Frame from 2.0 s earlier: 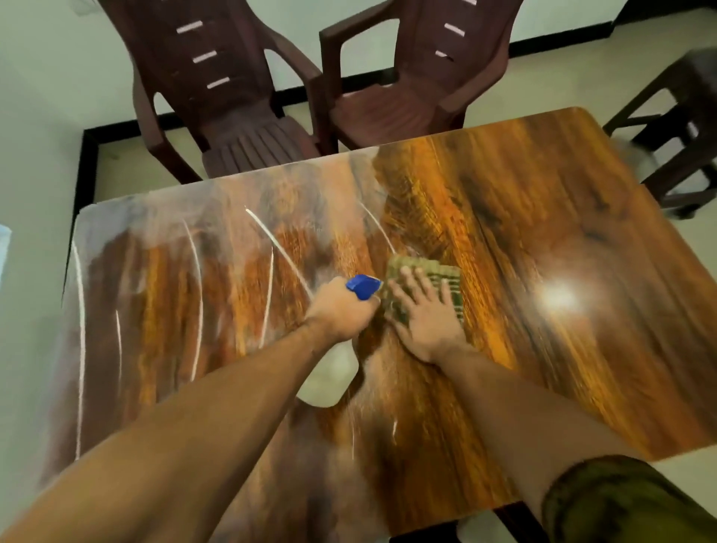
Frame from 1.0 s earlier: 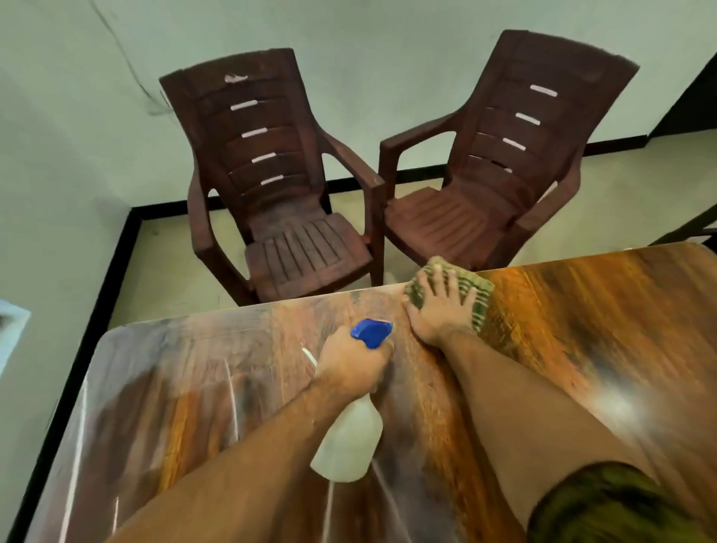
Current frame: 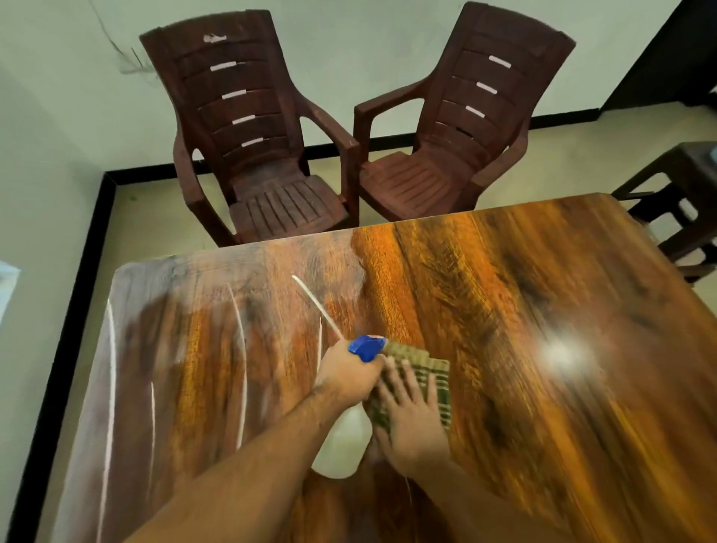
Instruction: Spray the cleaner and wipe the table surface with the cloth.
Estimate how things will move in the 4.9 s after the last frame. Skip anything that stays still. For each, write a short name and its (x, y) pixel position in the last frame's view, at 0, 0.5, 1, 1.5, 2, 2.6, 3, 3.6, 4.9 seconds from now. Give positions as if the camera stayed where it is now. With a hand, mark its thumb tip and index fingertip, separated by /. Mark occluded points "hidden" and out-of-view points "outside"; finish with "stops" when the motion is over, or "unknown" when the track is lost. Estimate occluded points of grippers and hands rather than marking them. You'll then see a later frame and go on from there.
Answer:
white spray bottle with blue nozzle: (365, 349) (372, 497) outside outside outside outside outside outside (199, 380)
green checked cloth: (411, 386) outside (476, 542) outside outside outside outside outside (263, 513)
left hand: (378, 357)/(376, 369) (403, 503)/(390, 513) outside outside outside outside outside outside (190, 400)/(181, 397)
right hand: (371, 422)/(376, 376) outside outside/(438, 514) outside outside outside outside outside (267, 445)/(305, 484)

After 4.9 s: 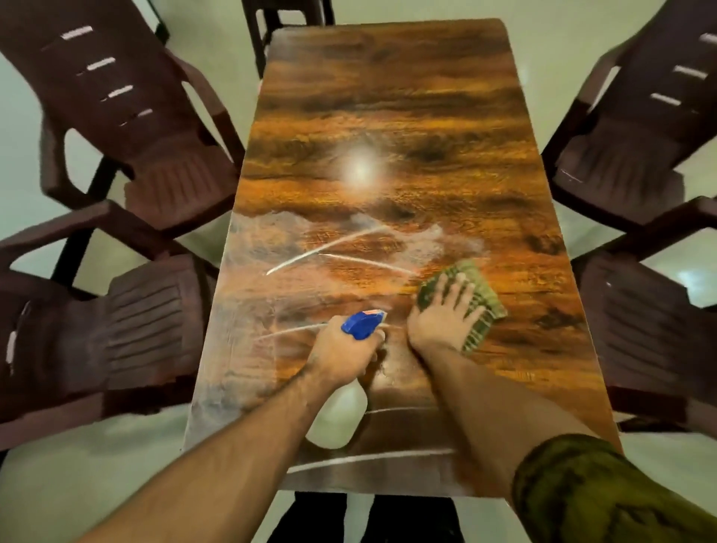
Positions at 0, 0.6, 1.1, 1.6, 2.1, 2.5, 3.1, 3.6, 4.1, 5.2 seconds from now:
white spray bottle with blue nozzle: (362, 326) (368, 283) (326, 241) (286, 248) (232, 245) (203, 263) (212, 297) (232, 375) (243, 454) (177, 501)
green checked cloth: (462, 305) (443, 311) (413, 222) (416, 236) (297, 243) (244, 247) (287, 306) (321, 368) (414, 440) (281, 453)
left hand: (378, 331)/(371, 347) (379, 290)/(373, 299) (337, 248)/(328, 260) (298, 253)/(295, 263) (245, 247)/(244, 256) (217, 261)/(214, 277) (227, 298)/(220, 315) (243, 382)/(238, 398) (252, 469)/(257, 468) (188, 510)/(183, 522)
right hand: (416, 300)/(448, 273) (402, 323)/(424, 289) (373, 225)/(397, 203) (376, 238)/(402, 217) (292, 277)/(269, 247) (239, 283)/(216, 262) (284, 349)/(259, 319) (310, 415)/(292, 369) (378, 460)/(393, 413) (237, 489)/(261, 435)

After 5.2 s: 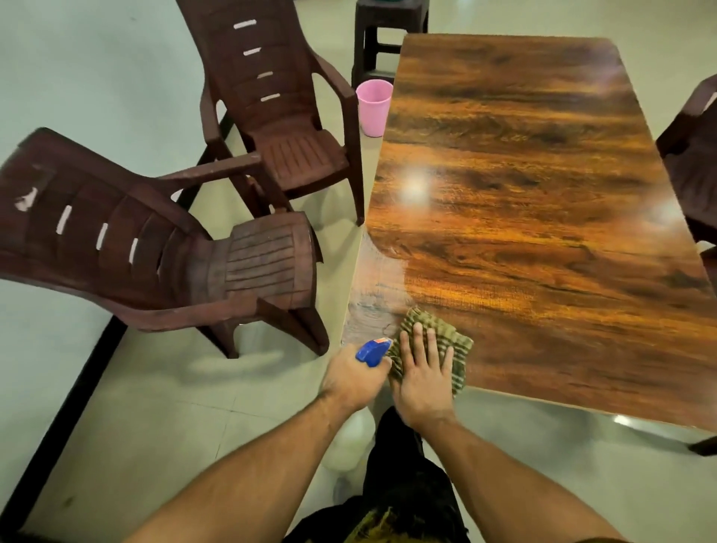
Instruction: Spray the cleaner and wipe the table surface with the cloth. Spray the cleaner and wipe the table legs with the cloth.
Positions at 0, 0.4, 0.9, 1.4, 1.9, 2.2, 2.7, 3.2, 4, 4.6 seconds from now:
white spray bottle with blue nozzle: (373, 353) (350, 302) (330, 306) (343, 410) (424, 433) (450, 439) (411, 403) (399, 369) (405, 318) (392, 311)
green checked cloth: (430, 350) (406, 239) (378, 259) (434, 356) (472, 414) (488, 423) (443, 398) (429, 367) (433, 316) (432, 291)
left hand: (387, 357)/(373, 373) (356, 307)/(351, 320) (343, 309)/(337, 323) (359, 410)/(351, 426) (438, 441)/(422, 456) (462, 443)/(453, 458) (423, 405)/(417, 411) (408, 372)/(403, 376) (415, 318)/(413, 323) (401, 310)/(400, 311)
right hand: (391, 375)/(410, 336) (379, 247)/(385, 227) (356, 286)/(349, 256) (411, 385)/(409, 339) (492, 478)/(451, 417) (501, 443)/(486, 399) (447, 395)/(438, 376) (430, 368)/(423, 350) (436, 313)/(435, 304) (427, 299)/(424, 289)

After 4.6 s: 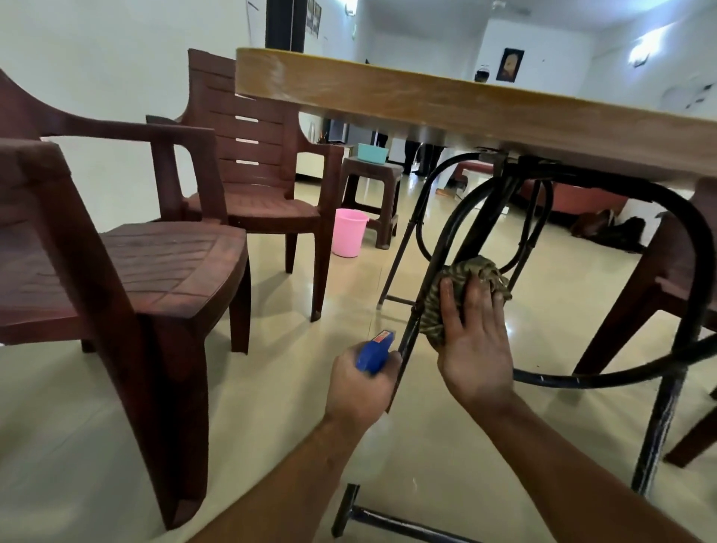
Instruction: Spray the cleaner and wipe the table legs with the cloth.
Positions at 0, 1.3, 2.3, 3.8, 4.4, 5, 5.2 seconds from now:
white spray bottle with blue nozzle: (374, 354) (348, 359) (342, 364) (373, 404) (348, 468) (332, 445) (330, 436)
green checked cloth: (463, 297) (413, 310) (433, 334) (434, 357) (416, 374) (414, 341) (409, 335)
left hand: (394, 353)/(390, 357) (373, 357)/(366, 361) (366, 361)/(359, 360) (391, 410)/(385, 422) (362, 479)/(356, 487) (347, 451)/(338, 454) (346, 441)/(337, 445)
right hand: (446, 332)/(452, 275) (405, 342)/(389, 311) (419, 332)/(452, 304) (443, 338)/(448, 324) (397, 385)/(407, 348) (398, 373)/(394, 330) (391, 376)/(381, 340)

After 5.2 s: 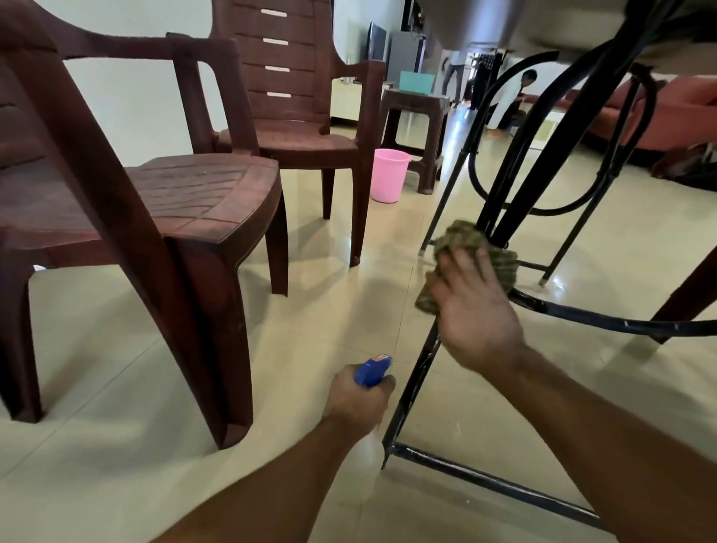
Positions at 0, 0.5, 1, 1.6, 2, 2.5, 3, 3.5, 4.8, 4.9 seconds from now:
white spray bottle with blue nozzle: (372, 372) (357, 371) (365, 380) (357, 391) (363, 385) (369, 382) (359, 387) (364, 396) (526, 468) (562, 492)
green checked cloth: (465, 266) (427, 362) (444, 344) (434, 349) (465, 288) (449, 320) (399, 474) (405, 432) outside outside
left hand: (389, 378)/(379, 381) (375, 379)/(368, 383) (381, 388)/(374, 391) (373, 399)/(364, 404) (377, 395)/(367, 404) (385, 390)/(376, 394) (376, 394)/(365, 400) (379, 403)/(370, 414) (547, 486)/(523, 487) (586, 513)/(563, 516)
right hand: (441, 311)/(430, 273) (457, 399)/(419, 359) (454, 378)/(432, 332) (415, 384)/(441, 333) (440, 306)/(454, 274) (436, 357)/(445, 315) (402, 492)/(394, 482) (387, 459)/(378, 411) outside outside

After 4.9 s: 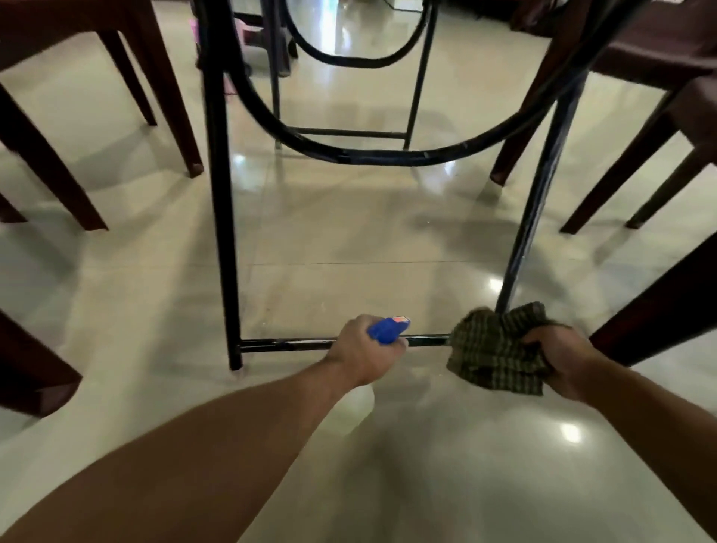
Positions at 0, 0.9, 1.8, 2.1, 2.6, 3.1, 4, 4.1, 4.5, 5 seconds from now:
white spray bottle with blue nozzle: (387, 330) (401, 354) (366, 340) (379, 344) (355, 337) (239, 328) (216, 313) (223, 319) (224, 324) (211, 314)
green checked cloth: (502, 349) (475, 334) (511, 331) (496, 353) (444, 345) (383, 352) (309, 353) (386, 349) (346, 348) (399, 347)
left hand: (404, 339)/(390, 349) (412, 364)/(395, 375) (382, 346)/(366, 356) (391, 352)/(377, 363) (371, 346)/(362, 350) (257, 335)/(250, 345) (239, 315)/(228, 331) (242, 319)/(234, 334) (248, 328)/(237, 341) (233, 316)/(225, 330)
right hand: (528, 345)/(513, 331) (471, 357)/(470, 313) (500, 344)/(511, 332) (488, 353)/(496, 342) (432, 357)/(446, 317) (367, 350)/(391, 319) (324, 357)/(319, 315) (397, 354)/(399, 328) (347, 354)/(343, 326) (415, 366)/(411, 322)

